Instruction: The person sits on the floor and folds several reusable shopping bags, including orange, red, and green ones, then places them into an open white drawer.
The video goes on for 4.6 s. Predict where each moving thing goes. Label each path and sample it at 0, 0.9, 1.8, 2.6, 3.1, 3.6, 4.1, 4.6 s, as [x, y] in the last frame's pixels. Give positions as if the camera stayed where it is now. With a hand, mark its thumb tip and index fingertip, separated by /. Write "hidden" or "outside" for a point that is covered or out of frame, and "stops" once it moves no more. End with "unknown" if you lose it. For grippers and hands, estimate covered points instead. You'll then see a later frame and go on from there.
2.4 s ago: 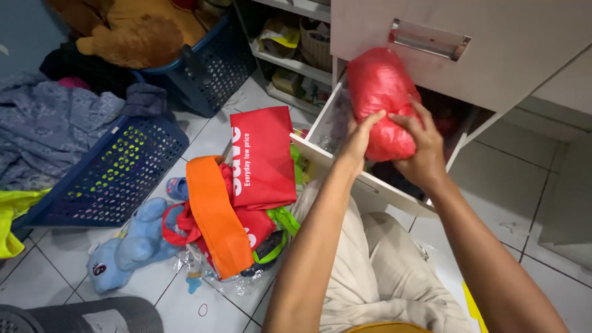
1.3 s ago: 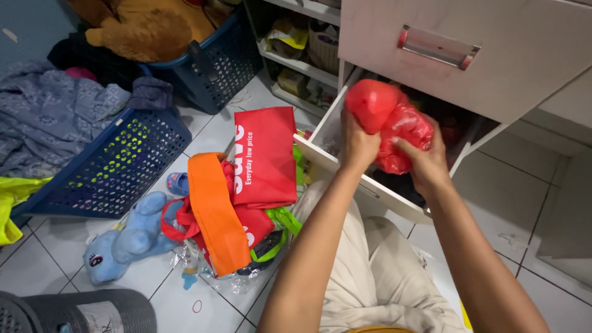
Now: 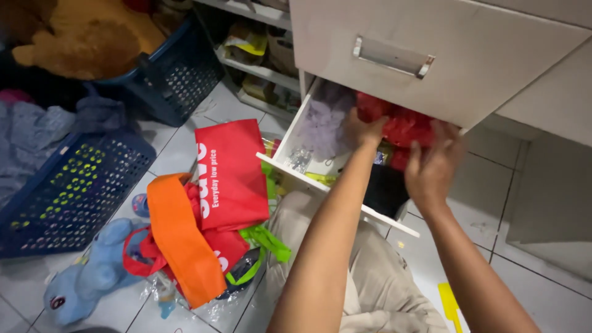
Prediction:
orange fabric bag: [183, 239] [183, 239] [167, 252] [233, 161] [241, 137] [259, 154] [284, 153] [292, 178]
left hand: [382, 117]/[361, 111] [278, 128]/[269, 118] [176, 221]/[134, 223] [255, 189]/[232, 141] [221, 169]/[227, 136] [277, 164]/[268, 148] [304, 172]/[289, 155] [293, 174]/[286, 162]
right hand: [415, 142]/[435, 121] [290, 165]/[283, 158] [228, 209]/[231, 189] [267, 133]/[240, 128] [287, 157]/[264, 136] [295, 221]/[275, 213] [314, 177]/[312, 165] [336, 184]/[331, 185]

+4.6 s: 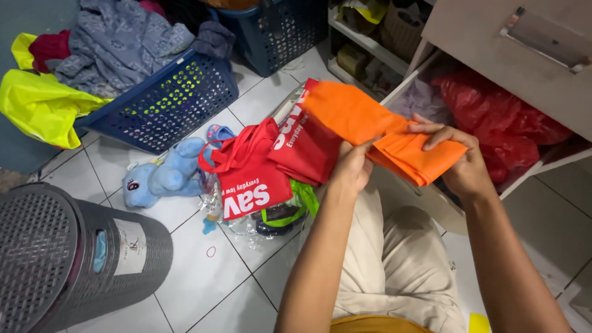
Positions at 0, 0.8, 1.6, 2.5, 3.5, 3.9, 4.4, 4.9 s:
orange fabric bag: [388, 134] [394, 104] [422, 116] [391, 91] [452, 70] [427, 96] [403, 104] [402, 98]
left hand: [382, 137]/[377, 124] [405, 122]/[392, 110] [406, 101]/[408, 92] [338, 74]/[383, 78] [437, 93]/[399, 65] [404, 80]/[381, 75] [390, 84]/[384, 77] [385, 83]/[383, 78]
right hand: [438, 147]/[428, 151] [407, 124]/[433, 102] [403, 164]/[402, 136] [386, 117]/[409, 86] [437, 90]/[439, 94] [451, 125]/[459, 84] [435, 121]/[412, 101] [395, 124]/[394, 113]

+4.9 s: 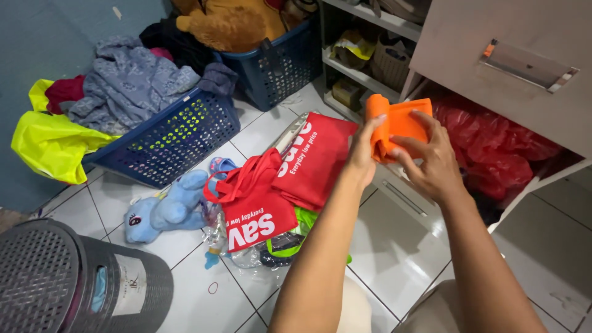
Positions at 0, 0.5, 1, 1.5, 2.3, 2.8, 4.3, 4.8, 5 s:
orange fabric bag: [400, 126] [395, 118] [405, 120] [425, 111] [441, 100] stops
red Save shopping bag: [316, 159] [316, 159] [316, 159] [316, 159] [316, 159] [312, 160] [303, 84] [342, 73] [369, 75]
left hand: [382, 113]/[379, 109] [400, 118]/[378, 95] [404, 116]/[369, 98] [398, 121]/[374, 101] [381, 132]/[374, 117] [353, 132]/[346, 122] [324, 110]/[306, 95] [349, 114]/[326, 96] [327, 111]/[318, 97]
right hand: [396, 149]/[394, 140] [407, 143]/[406, 129] [415, 131]/[418, 127] [434, 129]/[430, 119] [439, 130]/[444, 125] [398, 130]/[403, 97] [328, 137]/[331, 95] [383, 133]/[372, 102] [411, 138]/[413, 103]

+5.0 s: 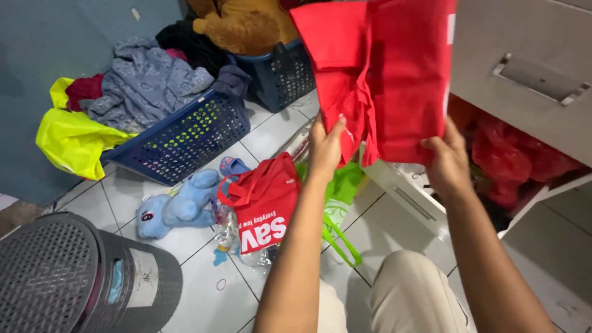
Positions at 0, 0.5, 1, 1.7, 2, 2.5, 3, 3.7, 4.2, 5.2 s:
red Save shopping bag: [384, 81] [384, 150] [376, 155] [392, 145] [394, 144] [387, 153] [402, 158] [412, 163] [414, 170] [400, 145]
left hand: [341, 116]/[333, 102] [320, 161]/[314, 143] [321, 154]/[300, 138] [367, 140]/[361, 124] [394, 173]/[398, 153] [369, 153]/[359, 137] [378, 166]/[372, 146] [370, 144]/[375, 146] [394, 117]/[386, 155] [382, 125]/[372, 116]
right hand: [424, 145]/[428, 111] [455, 176]/[465, 130] [420, 169]/[436, 147] [407, 163]/[412, 133] [403, 139]/[407, 140] [406, 152]/[419, 129] [406, 152]/[422, 150] [427, 156]/[431, 140] [429, 162]/[434, 150] [411, 159]/[438, 108]

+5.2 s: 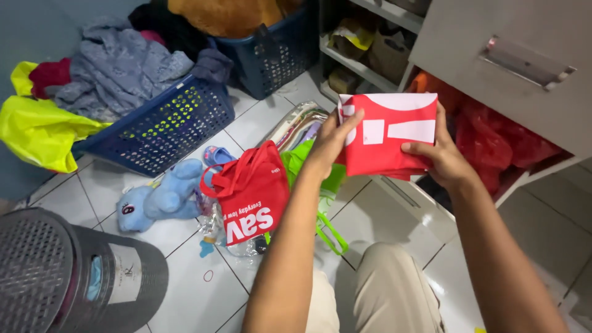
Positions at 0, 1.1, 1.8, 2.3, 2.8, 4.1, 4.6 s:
red Save shopping bag: [388, 134] [398, 136] [393, 118] [418, 112] [408, 106] [393, 106] [390, 107]
left hand: [369, 114]/[360, 104] [369, 122]/[333, 89] [404, 148]/[416, 112] [431, 145]/[449, 118] [427, 149]/[426, 102] [384, 85]/[381, 98] [383, 67]/[382, 69]
right hand: [400, 148]/[426, 95] [414, 140]/[414, 127] [430, 108]/[421, 105] [462, 94]/[460, 106] [442, 105]/[445, 105] [377, 139]/[397, 94] [416, 87]/[459, 54]

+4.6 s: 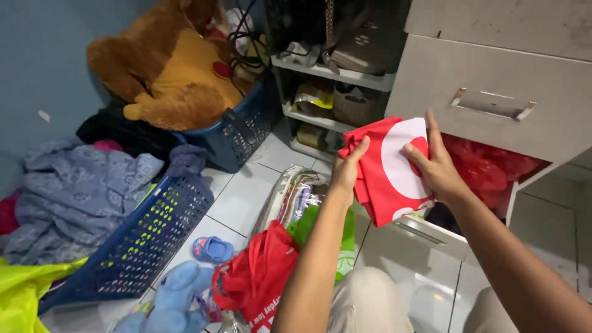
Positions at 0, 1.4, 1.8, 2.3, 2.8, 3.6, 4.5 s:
red Save shopping bag: [390, 169] [407, 153] [424, 147] [422, 178] [410, 189] [438, 193] [426, 173]
red Save bag with loose handles: [259, 276] [259, 276] [259, 276] [259, 276] [259, 276] [259, 276] [271, 278]
green fabric bag: [319, 236] [319, 236] [319, 236] [319, 236] [319, 236] [319, 236] [332, 248]
left hand: [377, 140]/[370, 138] [417, 171]/[382, 158] [429, 154]/[386, 157] [415, 176]/[384, 173] [386, 189]/[375, 164] [385, 194]/[382, 167] [265, 249]/[258, 240]
right hand: [407, 146]/[431, 111] [440, 164]/[445, 152] [433, 160]/[435, 162] [437, 180]/[439, 183] [423, 196]/[431, 205] [390, 184]/[393, 182] [309, 248]/[302, 224]

